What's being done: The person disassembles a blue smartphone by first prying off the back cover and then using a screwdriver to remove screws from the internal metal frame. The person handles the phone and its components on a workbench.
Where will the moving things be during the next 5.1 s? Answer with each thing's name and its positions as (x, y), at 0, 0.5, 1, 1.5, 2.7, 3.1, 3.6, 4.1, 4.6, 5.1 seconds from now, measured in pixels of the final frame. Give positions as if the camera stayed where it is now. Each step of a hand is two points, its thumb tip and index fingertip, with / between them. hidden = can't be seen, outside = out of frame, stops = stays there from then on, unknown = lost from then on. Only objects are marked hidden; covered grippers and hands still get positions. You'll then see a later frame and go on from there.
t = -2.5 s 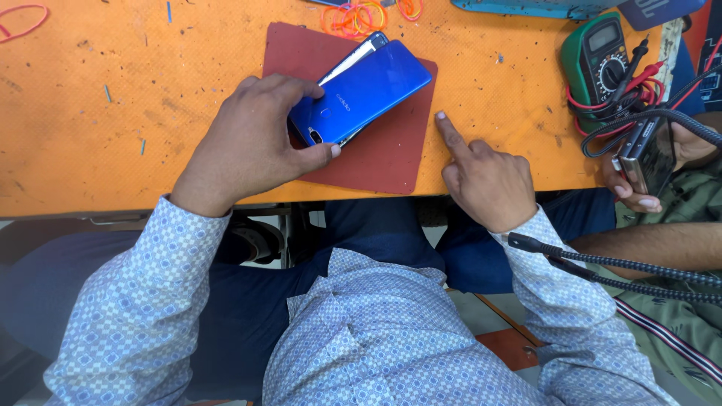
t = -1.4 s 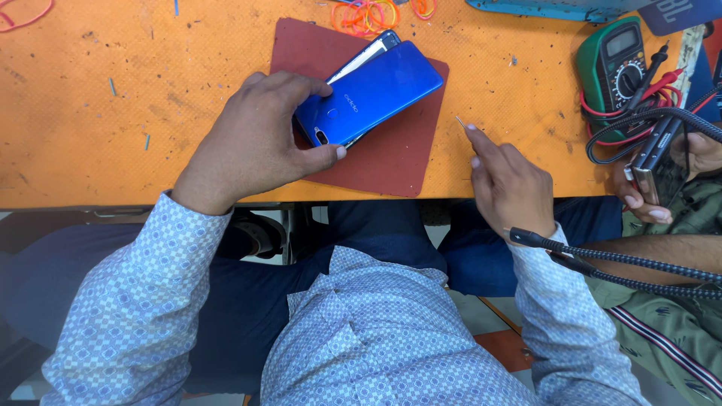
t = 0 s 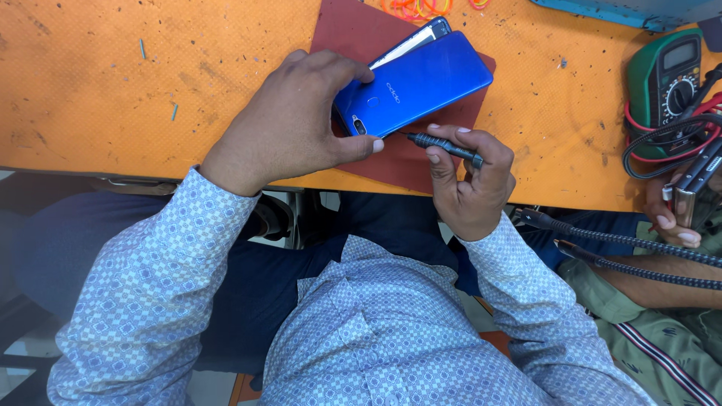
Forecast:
precision screwdriver: (444, 145) (433, 146) (455, 118) (453, 122) (456, 117) (454, 120) (456, 123) (456, 137) (410, 158) (444, 152)
right hand: (431, 152)/(465, 132) (418, 153)/(448, 136) (449, 111)/(472, 91) (451, 114)/(471, 99) (453, 103)/(471, 89) (451, 105)/(469, 88) (459, 110)/(471, 99) (450, 132)/(475, 114) (411, 167)/(431, 158) (431, 149)/(463, 129)

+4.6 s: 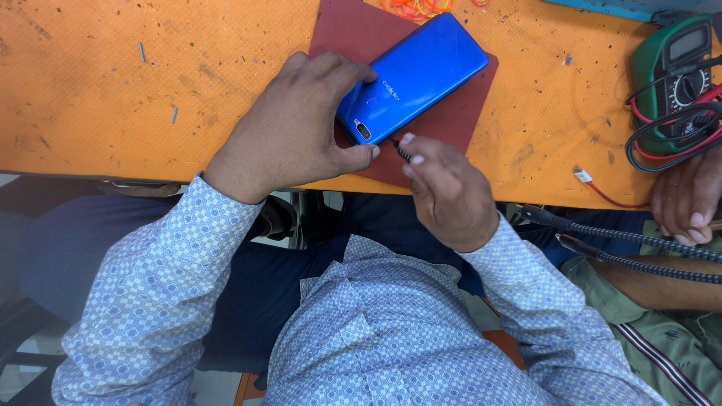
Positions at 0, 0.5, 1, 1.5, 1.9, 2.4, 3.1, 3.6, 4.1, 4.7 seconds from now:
precision screwdriver: (406, 155) (441, 148) (454, 132) (440, 144) (438, 142) (457, 124) (438, 153) (433, 156) (428, 154) (453, 131)
right hand: (408, 164)/(427, 154) (428, 145)/(460, 124) (443, 118)/(475, 94) (426, 144)/(459, 121) (428, 138)/(460, 116) (449, 113)/(476, 91) (424, 153)/(455, 138) (421, 162)/(454, 154) (416, 147)/(450, 135) (447, 121)/(472, 104)

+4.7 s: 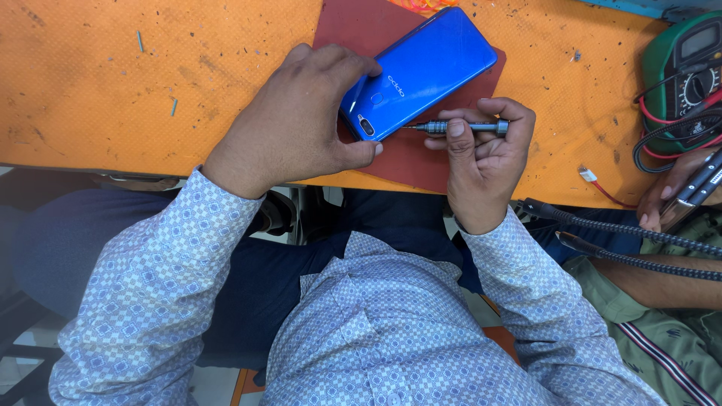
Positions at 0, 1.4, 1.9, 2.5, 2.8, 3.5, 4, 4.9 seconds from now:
blue phone back cover: (419, 74) (420, 75) (419, 74) (422, 71) (402, 45) (441, 97) (512, 138) (434, 136)
blue smartphone body with metal frame: hidden hidden hidden (433, 64) (433, 64) (433, 64) (433, 64) (506, 61)
precision screwdriver: (460, 127) (453, 147) (427, 157) (433, 162) (472, 164) (526, 133) (587, 145) (499, 89)
left hand: (369, 151)/(369, 67) (370, 150)/(369, 66) (369, 148)/(371, 66) (367, 138)/(370, 62) (357, 82)/(363, 54) (377, 94)/(397, 100) (434, 124)/(419, 80) (468, 80)/(473, 46)
right hand: (455, 117)/(481, 100) (439, 146)/(475, 130) (420, 171)/(437, 166) (440, 176)/(445, 147) (454, 162)/(457, 144) (495, 126)/(502, 105) (552, 147)/(578, 129) (468, 82)/(484, 76)

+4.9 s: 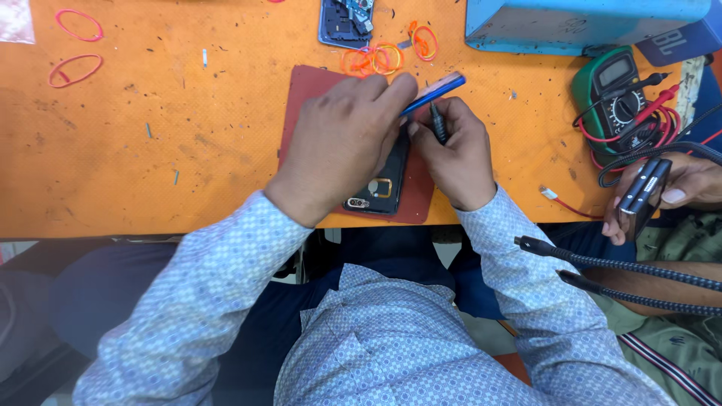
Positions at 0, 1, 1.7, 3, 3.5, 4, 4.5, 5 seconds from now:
blue phone back cover: (381, 169) (382, 149) (382, 149) (382, 149) (375, 146) (386, 139) stops
blue smartphone body with metal frame: (415, 104) (297, 106) (325, 124) (297, 166) (307, 171) (307, 167) (313, 174) (303, 170)
precision screwdriver: (438, 122) (464, 143) (427, 133) (422, 155) (424, 147) (440, 164) (459, 159) (469, 154)
left hand: (401, 120)/(396, 93) (301, 106)/(279, 77) (324, 141)/(326, 114) (257, 103)/(327, 105) (262, 107)/(340, 115) (263, 101)/(339, 111) (271, 108)/(342, 119) (262, 102)/(334, 117)
right hand: (411, 119)/(423, 113) (448, 140)/(456, 128) (399, 130)/(404, 119) (380, 185)/(422, 139) (403, 153)/(418, 120) (438, 170)/(431, 146) (455, 158)/(465, 138) (460, 158)/(487, 133)

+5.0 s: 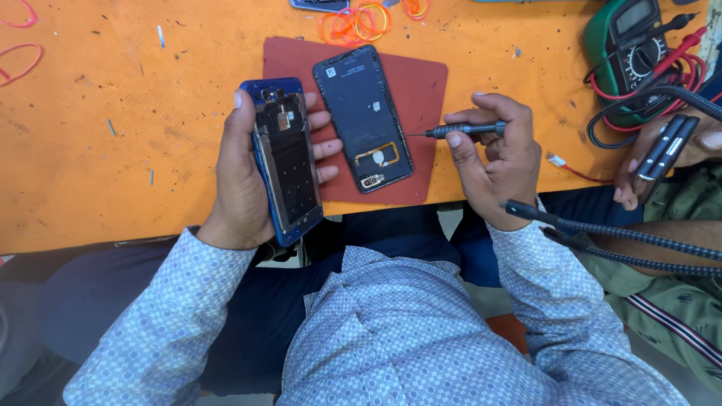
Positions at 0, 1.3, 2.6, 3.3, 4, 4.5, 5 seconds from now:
blue smartphone body with metal frame: (283, 160) (323, 145) (327, 153) (323, 156) (327, 161) (331, 167) (330, 166)
precision screwdriver: (463, 130) (452, 121) (397, 121) (389, 127) (418, 124) (429, 107) (409, 122)
left hand: (231, 90)/(316, 100) (258, 69)/(362, 87) (265, 79)/(362, 79) (265, 81)/(365, 83) (270, 84)/(368, 95) (277, 91)/(375, 101) (276, 89)/(371, 98)
right hand: (453, 134)/(481, 105) (444, 123)/(476, 108) (400, 141)/(396, 120) (398, 136)/(404, 121) (429, 126)/(447, 124) (436, 109)/(446, 101) (421, 129)/(437, 123)

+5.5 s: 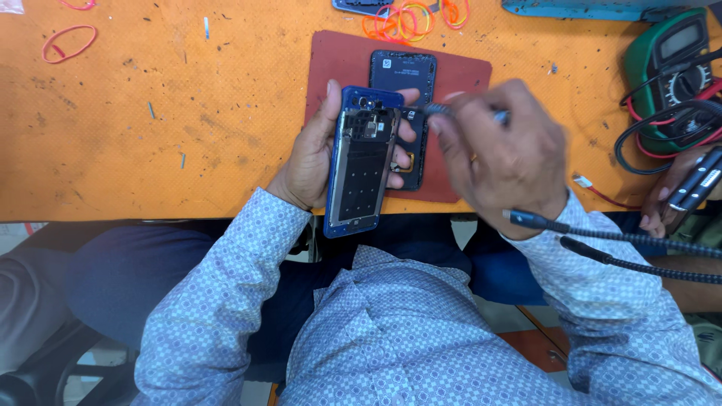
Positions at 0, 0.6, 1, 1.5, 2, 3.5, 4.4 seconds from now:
right hand: (442, 123)/(463, 111) (458, 118)/(454, 97) (457, 122)/(462, 100) (440, 123)/(453, 115) (442, 124)/(454, 116) (431, 124)/(460, 107) (438, 128)/(433, 110)

